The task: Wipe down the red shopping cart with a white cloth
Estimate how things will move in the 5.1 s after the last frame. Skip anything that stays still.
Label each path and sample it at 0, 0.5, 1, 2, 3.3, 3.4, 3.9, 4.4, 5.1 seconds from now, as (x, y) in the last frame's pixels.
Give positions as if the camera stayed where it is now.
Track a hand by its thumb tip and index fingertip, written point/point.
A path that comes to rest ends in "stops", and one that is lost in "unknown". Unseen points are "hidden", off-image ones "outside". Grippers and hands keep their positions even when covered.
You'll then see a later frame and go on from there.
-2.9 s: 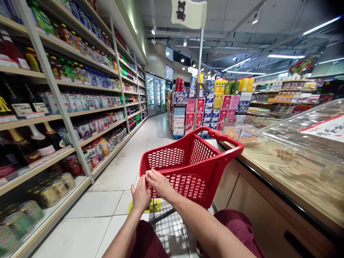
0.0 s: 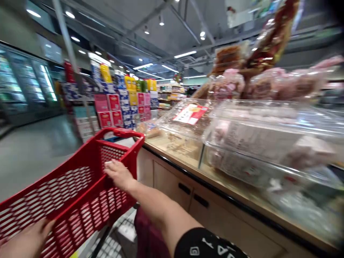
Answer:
red shopping cart: (75, 193) (101, 172) (90, 204) (81, 195) (72, 197) (75, 195) (77, 191) (74, 195) (74, 190)
white cloth: (108, 166) hidden hidden (86, 226) (103, 192) (107, 191) (86, 217) (97, 214) (111, 210)
right hand: (108, 174)/(104, 170) (103, 196)/(98, 192) (122, 188)/(116, 191) (91, 227)/(73, 226) (102, 206)/(89, 200) (106, 204)/(93, 198) (105, 220)/(91, 219) (85, 248)/(73, 251) (115, 211)/(107, 214)

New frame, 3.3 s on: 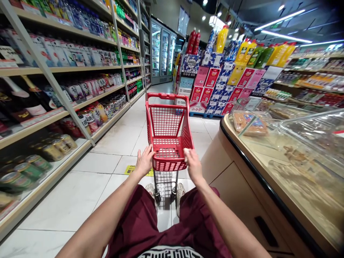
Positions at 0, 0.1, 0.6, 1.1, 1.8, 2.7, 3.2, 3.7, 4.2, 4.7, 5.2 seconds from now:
white cloth: (186, 152) (188, 153) (172, 159) (177, 162) (184, 167) (191, 159) (173, 151) (179, 150) (188, 147) (181, 158) (171, 162)
left hand: (149, 162)/(157, 154) (151, 164)/(158, 153) (155, 170)/(157, 154) (154, 178)/(155, 162) (167, 182)/(175, 167) (169, 174)/(176, 161) (158, 167)/(161, 153) (157, 165)/(158, 151) (157, 165)/(159, 151) (172, 160)/(173, 150) (170, 159)/(174, 161)
right hand: (182, 160)/(178, 151) (184, 161)/(180, 151) (181, 170)/(175, 163) (166, 174)/(162, 170) (186, 169)/(181, 167) (195, 165)/(190, 162) (173, 159)/(168, 155) (179, 157)/(175, 152) (184, 156)/(180, 150) (191, 158)/(184, 153) (172, 170)/(170, 159)

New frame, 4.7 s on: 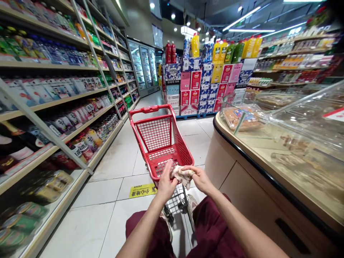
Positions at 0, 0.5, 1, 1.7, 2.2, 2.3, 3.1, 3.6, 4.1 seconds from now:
white cloth: (183, 176) (173, 182) (181, 165) (174, 169) (190, 163) (177, 171) (178, 172) (181, 164) (188, 165)
left hand: (173, 179)/(172, 168) (170, 180)/(176, 180) (157, 190)/(155, 175) stops
right hand: (192, 173)/(184, 170) (176, 191)/(171, 180) (183, 175)/(173, 167) (180, 177)/(170, 169) (188, 174)/(180, 164) (183, 178)/(174, 168) (182, 177)/(171, 169) (184, 175)/(174, 166) (186, 173)/(177, 163)

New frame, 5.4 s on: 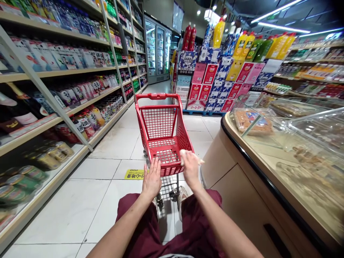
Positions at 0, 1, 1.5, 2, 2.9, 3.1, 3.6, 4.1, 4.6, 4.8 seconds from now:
red shopping cart: (163, 140) (163, 141) (163, 141) (165, 141) (166, 140) (164, 141) (155, 146) (157, 151) (160, 150) (162, 146)
white cloth: (187, 156) (174, 158) (169, 161) (178, 163) (182, 163) (194, 165) (176, 157) (159, 151) (154, 144) (153, 154)
left hand: (158, 176)/(160, 161) (174, 165)/(175, 158) (178, 169)/(181, 161) (177, 166)/(178, 161) (181, 167)/(181, 167) (193, 169)/(192, 168) (171, 158)/(173, 157) (155, 155)/(159, 152) (154, 161)/(156, 146) (144, 156)/(150, 144)
right hand: (183, 166)/(177, 155) (177, 165)/(175, 162) (189, 164)/(186, 158) (185, 168)/(181, 157) (196, 157)/(193, 151) (201, 154)/(199, 150) (192, 163)/(189, 165) (202, 157)/(200, 154) (155, 159)/(154, 145) (157, 149)/(154, 146)

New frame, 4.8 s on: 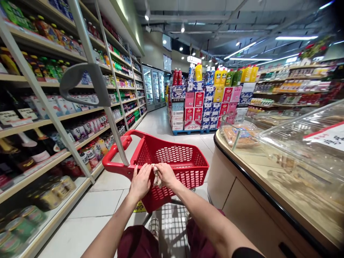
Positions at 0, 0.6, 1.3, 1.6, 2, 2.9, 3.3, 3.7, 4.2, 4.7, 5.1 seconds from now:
white cloth: (156, 176) (171, 166) (201, 161) (194, 161) (186, 161) (178, 165) (152, 164) (166, 168) (194, 165) (185, 167) (188, 165)
left hand: (148, 178)/(153, 166) (156, 174)/(158, 165) (162, 176)/(164, 165) (158, 177)/(159, 164) (156, 180)/(156, 165) (134, 179)/(133, 165) (131, 179)/(133, 165) (139, 178)/(142, 164) (153, 180)/(154, 166) (162, 180)/(162, 166) (164, 180)/(165, 166)
right hand: (159, 170)/(156, 167) (173, 170)/(169, 163) (195, 166)/(192, 158) (194, 165)/(190, 159) (189, 168)/(184, 162) (169, 171)/(167, 164) (152, 172)/(147, 166) (162, 173)/(156, 168) (180, 169)/(178, 163) (185, 171)/(181, 164) (190, 170)/(187, 163)

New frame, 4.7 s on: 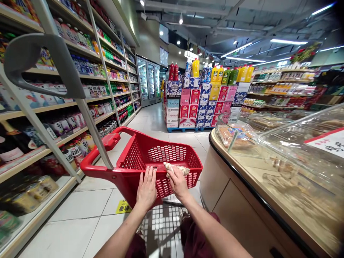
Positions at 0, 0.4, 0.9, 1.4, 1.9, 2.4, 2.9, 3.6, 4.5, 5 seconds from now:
white cloth: (178, 170) (182, 167) (197, 164) (190, 167) (194, 170) (189, 170) (168, 172) (189, 167) (192, 168) (174, 169)
right hand: (179, 174)/(175, 167) (184, 173)/(181, 166) (187, 168)/(186, 162) (184, 170)/(182, 164) (198, 168)/(196, 162) (190, 171)/(187, 163) (181, 169)/(177, 163) (192, 169)/(186, 163) (191, 170)/(186, 163) (179, 176)/(174, 168)

